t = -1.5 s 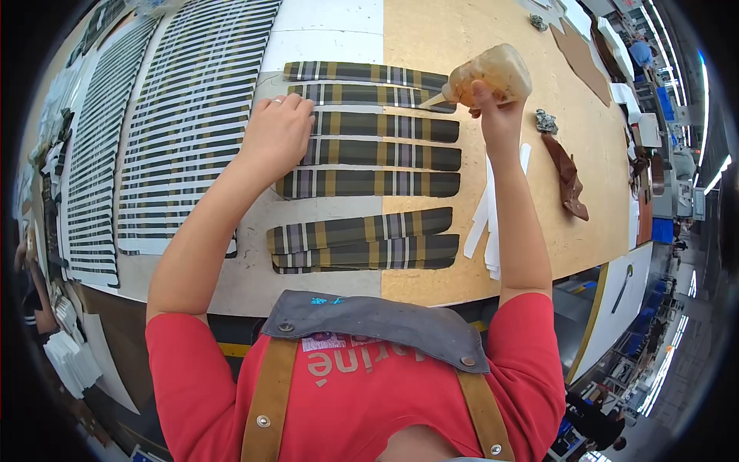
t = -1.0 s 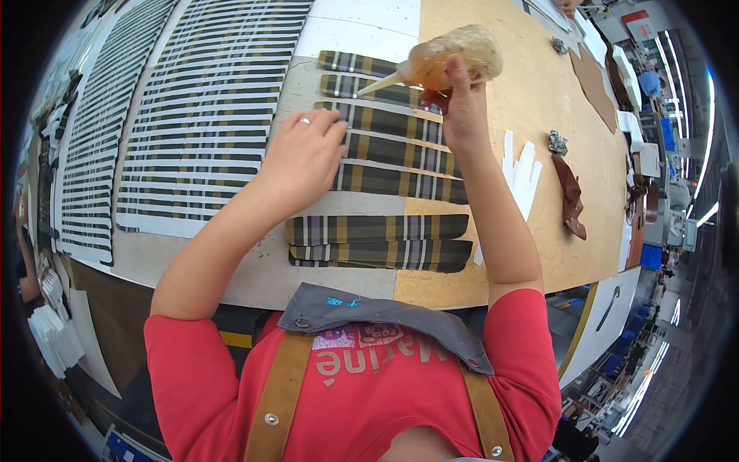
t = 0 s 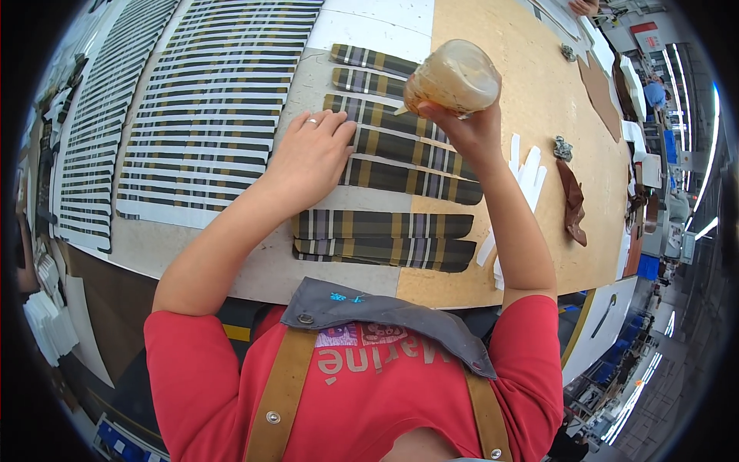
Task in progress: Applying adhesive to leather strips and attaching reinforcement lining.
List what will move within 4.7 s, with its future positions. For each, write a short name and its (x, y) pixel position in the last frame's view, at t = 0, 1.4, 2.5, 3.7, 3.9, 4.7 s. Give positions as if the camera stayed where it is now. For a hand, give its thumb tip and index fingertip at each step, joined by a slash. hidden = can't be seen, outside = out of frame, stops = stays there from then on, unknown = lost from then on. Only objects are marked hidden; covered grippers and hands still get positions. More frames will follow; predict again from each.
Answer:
translucent glue squeeze bottle: (453, 80) (465, 92) (500, 118) (504, 125) (560, 138) (387, 86)
left hand: (343, 148)/(349, 124) (340, 134)/(342, 122) (339, 133)/(339, 125) (340, 130)/(341, 123) (340, 130)/(340, 125) (341, 180)/(345, 155)
right hand: (418, 112)/(463, 62) (446, 104)/(463, 75) (466, 135)/(504, 102) (470, 145)/(500, 111) (545, 142)/(556, 120) (344, 132)/(376, 74)

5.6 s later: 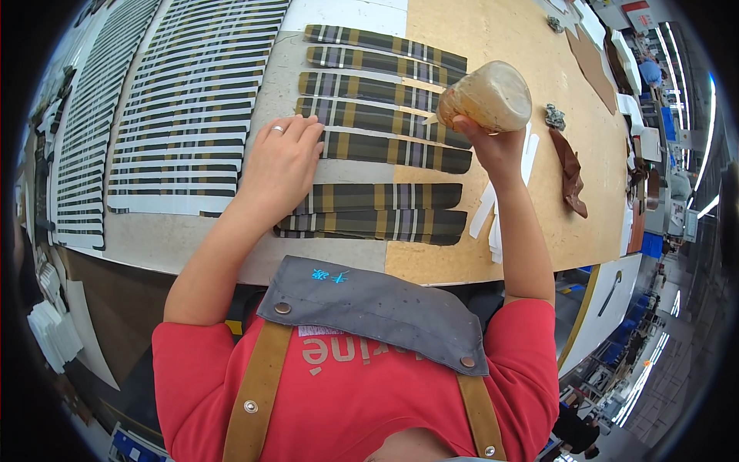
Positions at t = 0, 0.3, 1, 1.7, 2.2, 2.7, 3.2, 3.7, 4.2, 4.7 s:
translucent glue squeeze bottle: (485, 99) (526, 122) (427, 79) (457, 103) (514, 125) (466, 81) (334, 84) (426, 114) (517, 147) (529, 136)
left hand: (314, 145)/(318, 126) (312, 142)/(317, 125) (315, 144)/(320, 128) (314, 143)/(317, 129) (311, 140)/(316, 128) (314, 178)/(321, 157) (314, 186)/(317, 165) (308, 178)/(313, 162) (305, 173)/(309, 159) (305, 169)/(310, 157)
right hand: (448, 124)/(479, 85) (491, 133)/(518, 110) (403, 108)/(423, 68) (420, 136)/(465, 84) (473, 143)/(502, 111) (486, 83)/(460, 69) (314, 139)/(339, 76) (393, 154)/(444, 81) (478, 164)/(507, 126) (519, 148)/(524, 119)

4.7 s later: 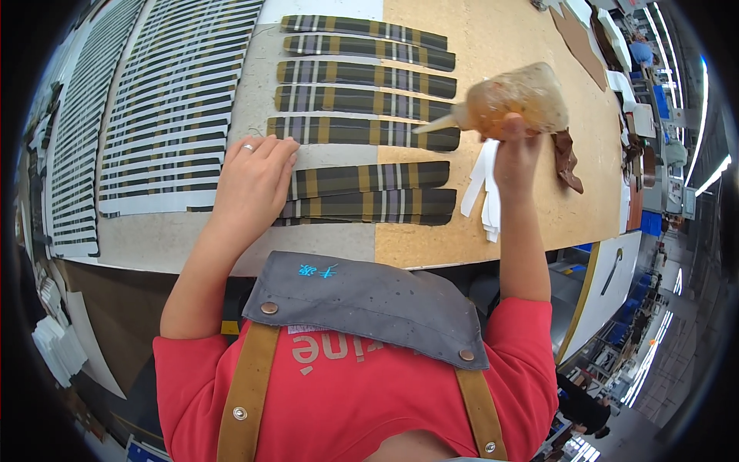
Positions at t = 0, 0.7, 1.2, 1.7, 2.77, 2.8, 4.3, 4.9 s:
translucent glue squeeze bottle: (512, 103) (393, 95) (474, 119) (568, 126) (558, 227) stops
white lining strip: hidden hidden hidden hidden hidden hidden (429, 62) (347, 33)
left hand: (287, 157)/(293, 146) (289, 161)/(295, 144) (287, 157)/(291, 147) (285, 147)/(289, 140) (417, 134)/(421, 125) (426, 140)/(430, 131) (415, 49)/(415, 47) (303, 22)/(300, 20)
right hand: (505, 120)/(508, 92) (361, 151)/(400, 69) (430, 155)/(474, 94) (588, 130)/(556, 112) (498, 144)/(513, 132) (491, 140)/(508, 127) (459, 70)/(452, 64) (384, 33)/(392, 41)

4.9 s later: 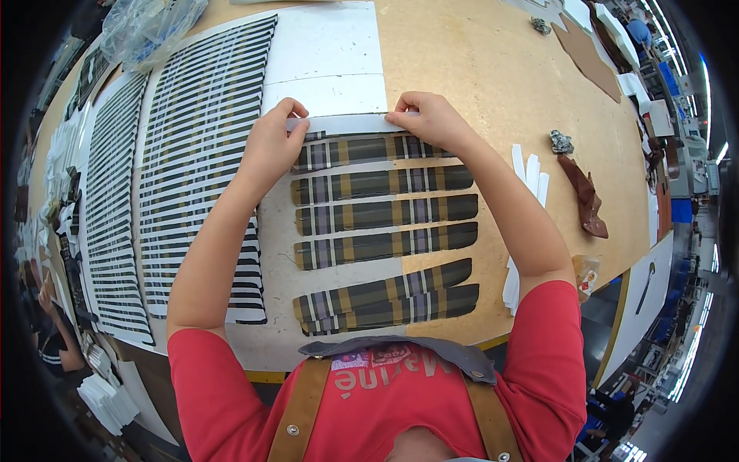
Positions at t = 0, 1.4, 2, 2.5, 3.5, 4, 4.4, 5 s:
white lining strip: (352, 124) (360, 125) (374, 123) stops
white lining strip: hidden hidden hidden hidden hidden (515, 189) (471, 204) (402, 231)
left hand: (305, 122)/(301, 117) (345, 157)/(346, 133) (345, 155)/(344, 133) (346, 154)/(345, 132) (277, 136)/(284, 127) (417, 209)/(423, 193) (452, 212)/(454, 191) (399, 219)/(402, 205)
right hand: (390, 117)/(400, 121) (396, 121)/(408, 112) (440, 118)/(445, 110) (385, 128)/(379, 119) (503, 144)/(503, 138) (513, 194)/(519, 188) (472, 205)/(479, 211) (488, 209)/(491, 218)

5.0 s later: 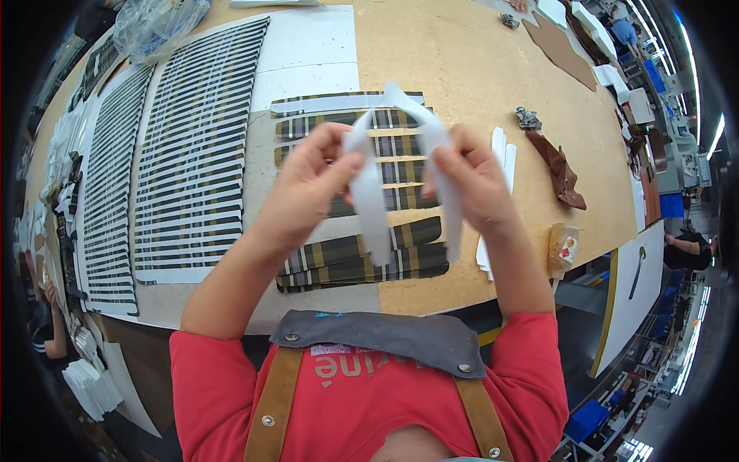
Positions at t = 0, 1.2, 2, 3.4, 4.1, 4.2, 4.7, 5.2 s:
white lining strip: (363, 167) (346, 125) (349, 131) (356, 126) stops
white lining strip: (441, 162) (469, 135) stops
left hand: (358, 154)/(363, 146) (296, 121)/(291, 117) (300, 127)/(296, 121) (334, 152)/(335, 136) (295, 151)/(295, 135) (289, 142)/(291, 132) (113, 129)/(122, 110) (261, 106)/(270, 94)
right hand: (440, 149)/(446, 161) (369, 117)/(382, 119) (371, 122)/(380, 120) (440, 113)/(441, 107) (438, 135)/(424, 126) (436, 134)/(424, 126) (492, 117)/(485, 112) (467, 137)/(469, 129)

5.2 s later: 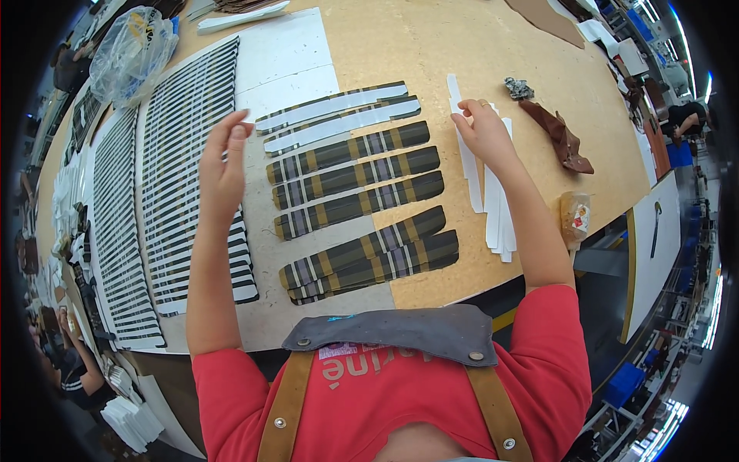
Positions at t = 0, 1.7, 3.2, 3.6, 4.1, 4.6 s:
white lining strip: (465, 144) (467, 141) (336, 157) (335, 157) (336, 157) (342, 155)
left hand: (239, 130)/(247, 116) (384, 127)/(377, 115) (281, 170)/(277, 165) (283, 169)/(277, 164) (284, 171)/(279, 163) (331, 194)/(327, 169)
right hand: (457, 117)/(459, 109) (459, 115)/(462, 99) (362, 143)/(376, 141) (362, 146)/(376, 143) (361, 145)/(375, 143) (405, 135)/(409, 118)

